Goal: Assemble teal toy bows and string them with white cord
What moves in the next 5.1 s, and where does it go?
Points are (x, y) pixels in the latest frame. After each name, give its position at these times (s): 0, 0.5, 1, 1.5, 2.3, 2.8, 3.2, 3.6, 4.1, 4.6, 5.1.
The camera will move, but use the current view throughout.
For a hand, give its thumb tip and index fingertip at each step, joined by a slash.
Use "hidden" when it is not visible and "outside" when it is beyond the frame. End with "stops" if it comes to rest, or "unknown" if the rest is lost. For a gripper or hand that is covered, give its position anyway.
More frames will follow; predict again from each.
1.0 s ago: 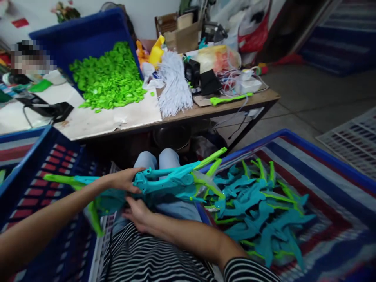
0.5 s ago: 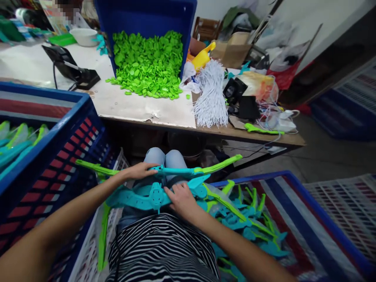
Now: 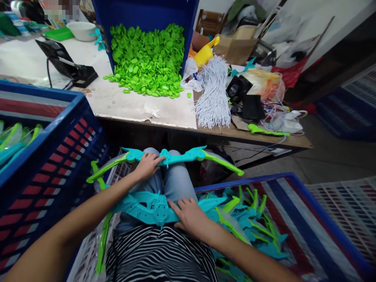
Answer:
teal toy bow with green tips: (166, 159) (172, 161) (176, 158) (179, 162) (178, 162) (175, 159) (173, 160) (174, 160) (174, 160) (176, 161) (177, 158)
small green plastic cap: hidden hidden hidden hidden (187, 123) (184, 130) (175, 157) (175, 159) (175, 160) (176, 160) hidden
handful of green plastic caps: hidden hidden (163, 94) (165, 108) stops
left hand: (157, 166)/(164, 158) (171, 165)/(172, 154) (175, 163)/(177, 152) (179, 166)/(182, 155) (177, 160)/(177, 150) (174, 154)/(175, 151) (178, 149)/(176, 154) (178, 152)/(176, 152) (178, 155)/(177, 152) (177, 155)/(177, 152) (176, 158)/(176, 156)
right hand: (174, 226)/(168, 201) (176, 116)/(174, 115) (165, 92)/(169, 89) (177, 110)/(175, 106) (190, 119)/(191, 122) (184, 131)/(182, 128) (174, 158)/(172, 155) (173, 160)/(176, 149) (173, 160)/(173, 148) (180, 127)/(177, 128) (184, 114)/(184, 112)

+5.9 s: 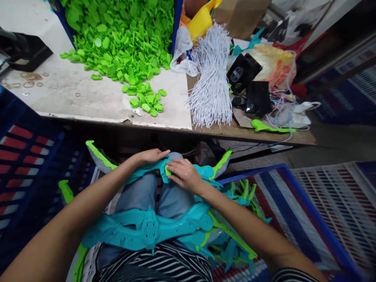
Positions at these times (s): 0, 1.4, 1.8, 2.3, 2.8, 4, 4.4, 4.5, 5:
teal toy bow with green tips: (165, 168) (165, 166) (160, 163) (157, 166) (156, 167) (157, 165) (158, 162) stops
white cord: hidden hidden hidden (226, 127) (243, 153) (237, 189) (170, 185) (173, 188) (163, 217)
left hand: (174, 151)/(162, 164) (170, 173)/(168, 165) (157, 169)/(167, 164) (160, 183)/(168, 174) (215, 188)/(216, 191) (204, 178)/(200, 183) (100, 176)/(106, 190) (91, 185)/(89, 200) (125, 224)/(131, 212)
right hand: (167, 176)/(163, 170) (160, 177)/(166, 155) (215, 134)/(211, 132) (232, 135)/(225, 132) (252, 193)/(249, 193) (234, 190)/(242, 179) (234, 188)/(238, 176) (233, 185)/(236, 175) (172, 166)/(170, 155)

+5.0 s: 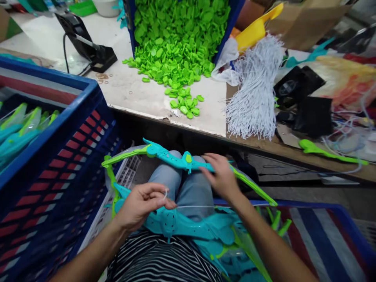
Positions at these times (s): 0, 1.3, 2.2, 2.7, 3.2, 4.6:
teal toy bow with green tips: (188, 162) (177, 164) (182, 171) (180, 174) (182, 178) (194, 187)
small green plastic cap: (189, 158) hidden hidden hidden hidden (194, 184)
white cord: (197, 206) (162, 173) (159, 170) (154, 176) (154, 172) (130, 172)
left hand: (166, 200)/(166, 195) (118, 134)/(121, 137) (122, 135)/(120, 133) (116, 143)/(117, 139) (121, 149)/(128, 146) (113, 154)/(113, 151)
right hand: (201, 168)/(200, 157) (171, 165)/(165, 155) (156, 152)/(152, 144) (121, 140)/(121, 143) (150, 95)/(150, 99) (111, 148)/(109, 152)

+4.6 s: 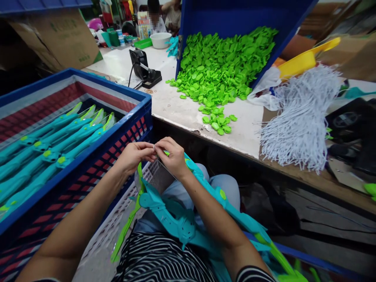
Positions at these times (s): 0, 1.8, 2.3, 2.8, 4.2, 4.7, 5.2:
teal toy bow with green tips: (222, 197) (85, 95) (60, 170) (54, 177) stops
teal toy bow with green tips: (186, 227) (186, 227) (183, 224) (205, 197) (214, 188) (208, 181) (214, 188)
teal toy bow with green tips: hidden hidden hidden (178, 223) (178, 223) (188, 230) (202, 226)
small green plastic cap: (223, 194) (89, 99) (63, 169) (57, 174) hidden hidden hidden
white cord: (166, 168) (15, 20) hidden hidden hidden hidden hidden
left hand: (158, 150)/(156, 149) (69, 108)/(55, 74) (58, 188)/(55, 180) (122, 165)/(120, 147) (167, 167)/(166, 163) (171, 167)/(171, 158) (177, 168)/(174, 160)

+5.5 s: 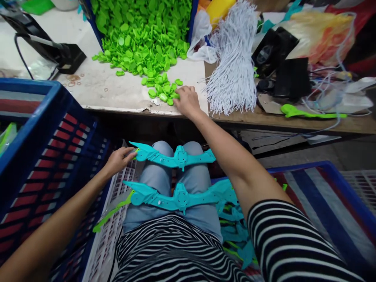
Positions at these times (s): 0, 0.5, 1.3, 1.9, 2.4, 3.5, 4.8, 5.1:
teal toy bow with green tips: (180, 157) (175, 156) (172, 157) (178, 157) (176, 157) (178, 159) (181, 158) (181, 159)
small green plastic cap: hidden hidden (187, 96) (192, 110) (181, 155) (177, 158) hidden hidden
left hand: (136, 152)/(135, 149) (130, 144)/(130, 142) (137, 159)/(140, 158) (184, 188)/(183, 191) (171, 144)/(173, 144) (179, 155)/(179, 147) (190, 149)/(179, 156) (187, 153)/(180, 157)
right hand: (173, 98)/(174, 94) (168, 94)/(175, 96) (188, 101)/(184, 95) (188, 111)/(187, 109) (181, 158)/(179, 153) (181, 119)/(179, 118) (183, 164)/(180, 159) (180, 164)/(179, 159)

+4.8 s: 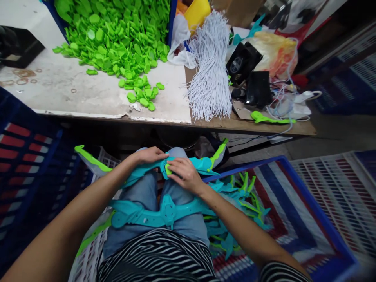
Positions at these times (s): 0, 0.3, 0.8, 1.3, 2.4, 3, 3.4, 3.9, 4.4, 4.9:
teal toy bow with green tips: (165, 167) (165, 167) (166, 163) (157, 162) stops
teal toy bow with green tips: (167, 211) (167, 211) (167, 211) (167, 211) (165, 204) (164, 206) (163, 206) (162, 206) (164, 207) (167, 206)
small green plastic cap: hidden hidden hidden hidden (168, 105) (165, 209) (164, 206) (162, 209) (164, 211) hidden
left hand: (173, 157)/(162, 164) (171, 161)/(164, 165) (171, 169)/(165, 164) (159, 185)/(164, 175) (164, 201)/(167, 186) (165, 197)/(167, 188) (165, 197)/(167, 191) (165, 200)/(165, 190) (165, 203)/(165, 191) (162, 216)/(169, 194)
right hand: (167, 173)/(164, 168) (164, 173)/(163, 167) (164, 174)/(165, 155) (145, 107)/(149, 103) (164, 106)/(163, 100) (163, 220)/(161, 210) (160, 215)/(159, 206) (158, 212)/(160, 187) (162, 209)/(158, 185) (167, 102)/(167, 102)

